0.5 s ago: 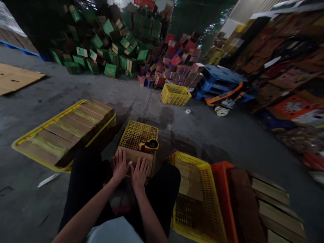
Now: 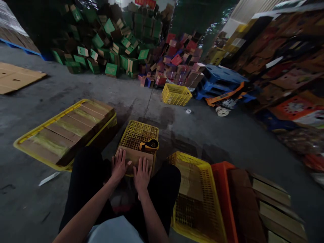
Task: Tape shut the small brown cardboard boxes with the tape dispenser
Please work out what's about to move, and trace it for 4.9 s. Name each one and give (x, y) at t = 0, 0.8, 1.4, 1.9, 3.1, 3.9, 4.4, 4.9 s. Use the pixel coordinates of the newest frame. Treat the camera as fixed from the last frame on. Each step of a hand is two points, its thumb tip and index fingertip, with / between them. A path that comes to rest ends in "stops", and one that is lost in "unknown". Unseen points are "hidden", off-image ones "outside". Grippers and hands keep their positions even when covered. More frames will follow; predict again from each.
small brown cardboard box: (135, 162) (135, 162) (133, 160) (136, 161) (135, 162) (142, 161) stops
left hand: (129, 161)/(124, 151) (119, 159)/(116, 151) (137, 168)/(144, 161) (123, 159)/(119, 150) (118, 154)/(120, 151) (154, 181)/(153, 161) (155, 183)/(153, 163) (153, 180)/(153, 163)
right hand: (135, 167)/(141, 158) (141, 168)/(149, 160) (142, 168)/(148, 161) (141, 167)/(147, 160) (149, 162)/(155, 159) (153, 171)/(152, 162) (154, 161)/(157, 153) (155, 157)/(155, 151)

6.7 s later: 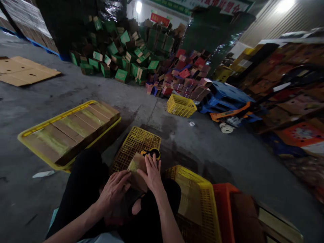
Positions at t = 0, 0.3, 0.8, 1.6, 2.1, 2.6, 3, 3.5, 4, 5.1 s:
left hand: (128, 184)/(132, 174) (126, 185)/(132, 175) (127, 189)/(133, 176) (128, 185)/(134, 174) (134, 184)/(136, 175) (136, 186)/(138, 173) (144, 171)/(147, 160) (140, 165)/(143, 155) (135, 159)/(135, 152) (133, 171)/(135, 173)
right hand: (138, 169)/(144, 155) (132, 168)/(139, 153) (130, 166)/(141, 153) (138, 158)/(141, 156) (135, 154)/(139, 157) (151, 165)/(157, 159) (155, 162)/(151, 160) unknown

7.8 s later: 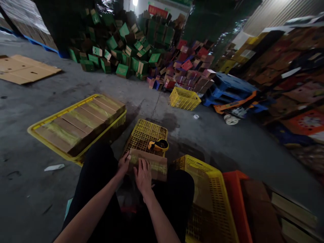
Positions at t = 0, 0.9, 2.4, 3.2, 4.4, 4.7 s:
left hand: (130, 155)/(130, 151) (129, 155)/(130, 151) (142, 173)/(148, 165) (135, 170)/(136, 161) (132, 176)/(134, 165) (130, 173)/(131, 164)
right hand: (136, 167)/(138, 158) (132, 163)/(132, 153) (147, 174)/(155, 161) (145, 173)/(154, 161) unknown

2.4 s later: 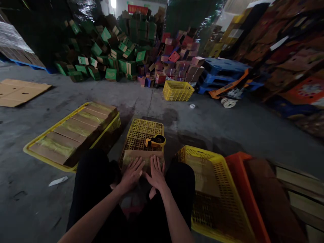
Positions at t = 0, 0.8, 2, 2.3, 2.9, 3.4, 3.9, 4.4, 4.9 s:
left hand: (140, 171)/(145, 162) (133, 169)/(132, 160) (131, 175)/(131, 164) (128, 173)/(128, 164) (133, 183)/(141, 165) (130, 180)/(140, 164) (127, 176)/(132, 161) (130, 173)/(129, 159) (135, 177)/(137, 160)

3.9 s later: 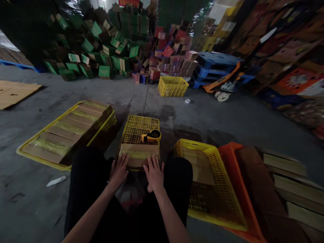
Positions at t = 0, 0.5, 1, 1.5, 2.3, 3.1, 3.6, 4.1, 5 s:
left hand: (124, 170)/(129, 155) (127, 167)/(126, 153) (132, 170)/(134, 154) (130, 166)/(134, 153) (136, 166)/(132, 151) (134, 168)/(135, 153) (134, 171)/(143, 159) (132, 165)/(131, 154) (126, 160)/(121, 157)
right hand: (145, 165)/(148, 156) (143, 165)/(150, 155) (140, 163)/(141, 156) (137, 160)/(136, 152) (150, 156)/(153, 149) (142, 169)/(148, 159) (143, 167)/(145, 158) (154, 159)/(158, 153) (144, 162)/(149, 153)

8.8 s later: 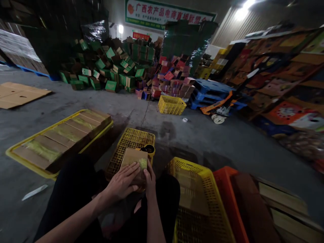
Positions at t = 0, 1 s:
left hand: (135, 184)/(143, 167) (127, 171)/(126, 157)

